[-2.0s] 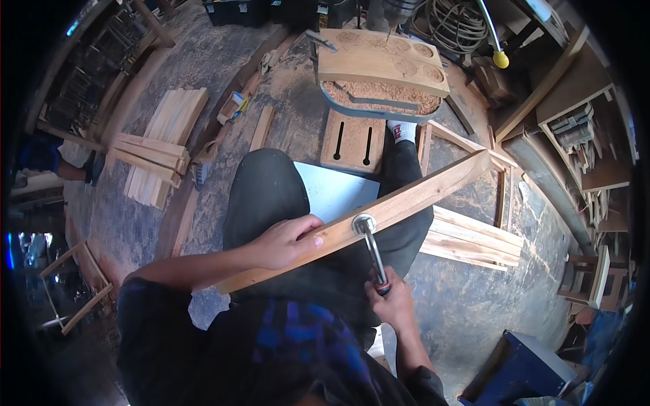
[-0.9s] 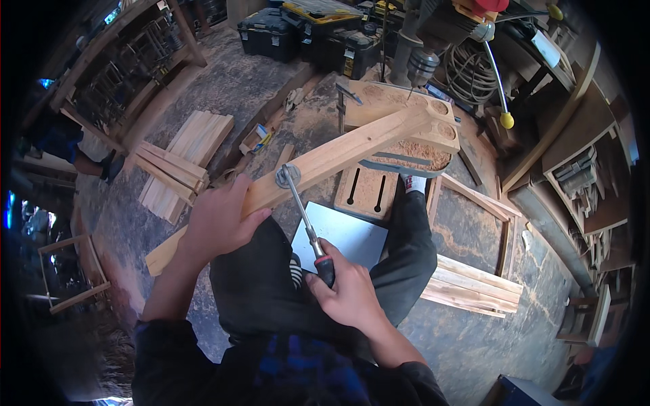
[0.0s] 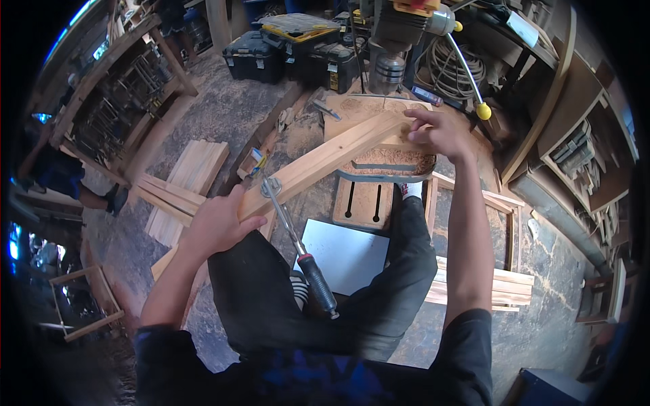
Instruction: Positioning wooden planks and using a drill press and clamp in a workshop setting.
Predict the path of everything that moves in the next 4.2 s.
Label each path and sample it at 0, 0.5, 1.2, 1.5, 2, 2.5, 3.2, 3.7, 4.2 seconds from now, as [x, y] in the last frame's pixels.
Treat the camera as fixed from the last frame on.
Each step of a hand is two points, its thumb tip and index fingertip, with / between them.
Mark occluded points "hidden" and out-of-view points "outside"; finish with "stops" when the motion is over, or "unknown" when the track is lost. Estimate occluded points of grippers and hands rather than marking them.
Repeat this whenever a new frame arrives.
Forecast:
pair of wooden planks: [287, 182] [285, 181] [288, 206] [299, 218] [300, 225] [288, 241] [290, 238] [294, 232] [292, 227]
locking C-clamp with red and black handle: [299, 246] [295, 246] [283, 262] [280, 263] [270, 276] [266, 317] [266, 316] [272, 312] [281, 303]
left hand: [264, 220]/[237, 201] [263, 221]/[236, 202] [250, 238]/[232, 217] [242, 243]/[228, 225] [235, 250]/[218, 234] [249, 294]/[231, 272] [251, 291]/[232, 271] [251, 289]/[236, 270] [257, 281]/[240, 263]
right hand: [412, 135]/[405, 115] [395, 137]/[380, 118] [411, 165]/[402, 138] [434, 190]/[424, 162] [413, 214]/[424, 171] [375, 233]/[366, 172] [375, 224]/[357, 168] [376, 213]/[363, 166] [382, 166]/[384, 153]

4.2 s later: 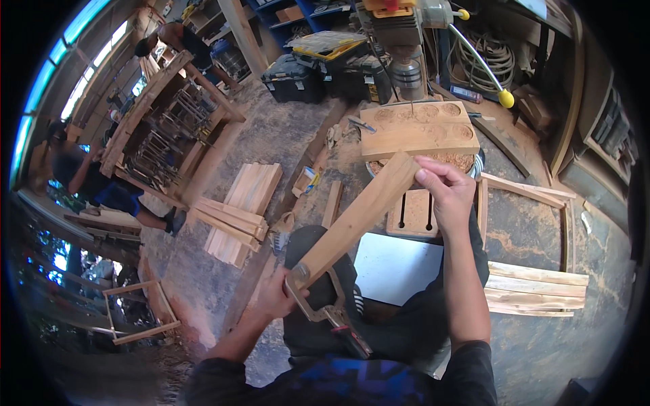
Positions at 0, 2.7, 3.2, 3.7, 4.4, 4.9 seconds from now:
pair of wooden planks: [337, 239] [327, 216] stops
locking C-clamp with red and black handle: [330, 313] [368, 250] stops
drill press feed handle with yellow knobs: [457, 33] [457, 33] [457, 33] [457, 33] [457, 33] [475, 21]
left hand: [307, 291]/[291, 275] [321, 241]/[306, 219] stops

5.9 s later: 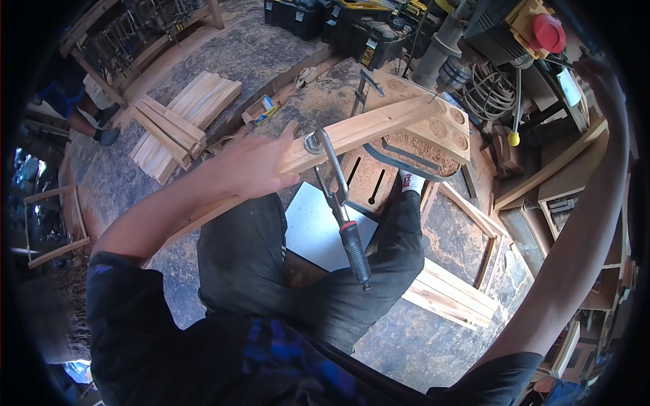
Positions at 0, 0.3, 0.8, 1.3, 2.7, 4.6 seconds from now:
pair of wooden planks: [301, 155] [300, 156] [300, 154] [300, 156] [300, 157] [268, 157]
locking C-clamp with red and black handle: [340, 208] [341, 208] [338, 208] [340, 208] [336, 208] [256, 209]
left hand: [292, 179]/[277, 155] [293, 179]/[278, 154] [291, 179]/[278, 153] [289, 180]/[281, 150] [289, 182]/[276, 154] [194, 128]/[232, 94]
right hand: [583, 67]/[580, 64] [581, 71]/[580, 73] [576, 86]/[580, 94] [544, 104]/[535, 104] [498, 96]/[495, 91] [359, 264]/[355, 206]

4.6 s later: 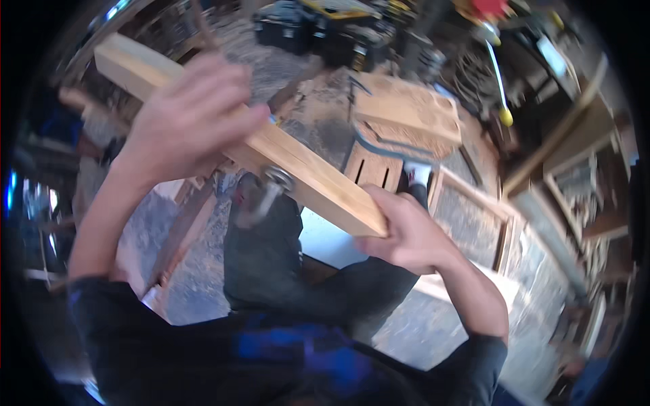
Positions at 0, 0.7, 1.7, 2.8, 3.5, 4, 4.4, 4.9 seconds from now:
pair of wooden planks: [269, 154] [265, 123] [247, 150] [285, 208] [288, 205] [288, 205] [290, 195] [322, 127]
locking C-clamp with red and black handle: [264, 200] [215, 109] [188, 224] [218, 194] [228, 187] [228, 186] [227, 179] [234, 122]
left hand: [206, 138]/[235, 106] [133, 100]/[144, 70] [226, 143]/[255, 155] [271, 228]/[261, 207] [271, 223]/[261, 204] [274, 222]/[264, 204] [273, 213]/[263, 194] [325, 146]/[305, 127]
right hand: [360, 241]/[352, 192] [279, 182]/[281, 150] [342, 164]/[346, 126] [352, 202]/[351, 179] [350, 198]/[352, 184] [353, 198]/[354, 185] [360, 188]/[360, 167] [552, 101]/[549, 95]

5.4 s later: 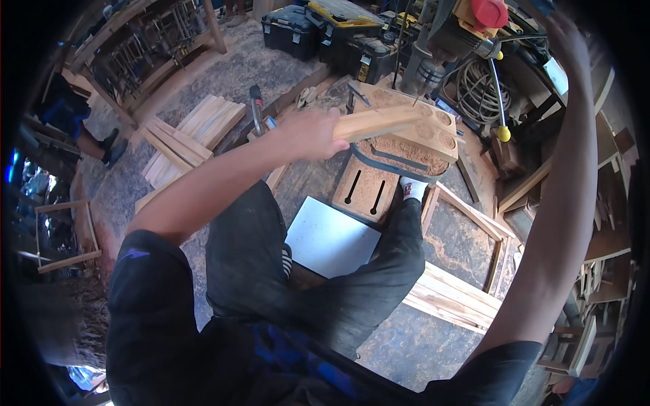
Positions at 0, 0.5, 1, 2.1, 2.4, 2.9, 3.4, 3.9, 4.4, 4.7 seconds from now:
right hand: [555, 21]/[559, 22] [544, 28]/[545, 27] [543, 27]/[546, 28] [543, 31]/[546, 32] [544, 33]/[547, 34] [543, 36]/[546, 34] [522, 84]/[518, 97] [480, 84]/[475, 82] [483, 75]/[479, 71] [483, 105]/[484, 98]

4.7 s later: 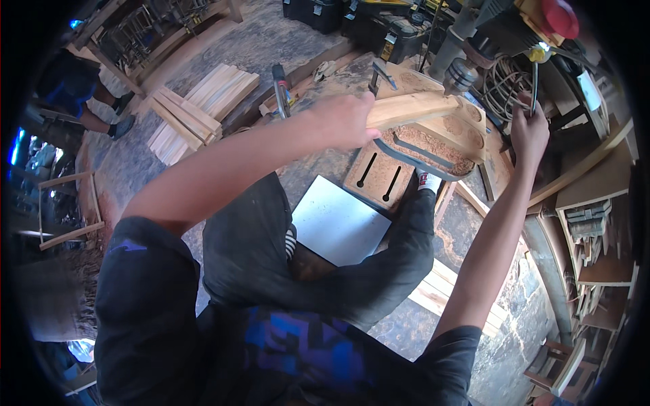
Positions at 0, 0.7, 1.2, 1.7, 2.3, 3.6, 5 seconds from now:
pair of wooden planks: [384, 112] [386, 111] [241, 114] [280, 190] [374, 190] [316, 297] [319, 282]
locking C-clamp with red and black handle: [280, 93] [280, 92] [239, 206] [323, 130] [302, 249] [360, 233] [331, 243]
drill press feed handle with yellow knobs: [536, 69] [549, 66] [549, 66] [549, 66] [549, 66] [549, 66] hidden
left hand: [375, 134]/[360, 109] [374, 134]/[361, 108] [233, 113]/[280, 119] [226, 41]/[266, 50] [257, 261]/[268, 233] [351, 217]/[366, 240] [336, 177]/[345, 206]

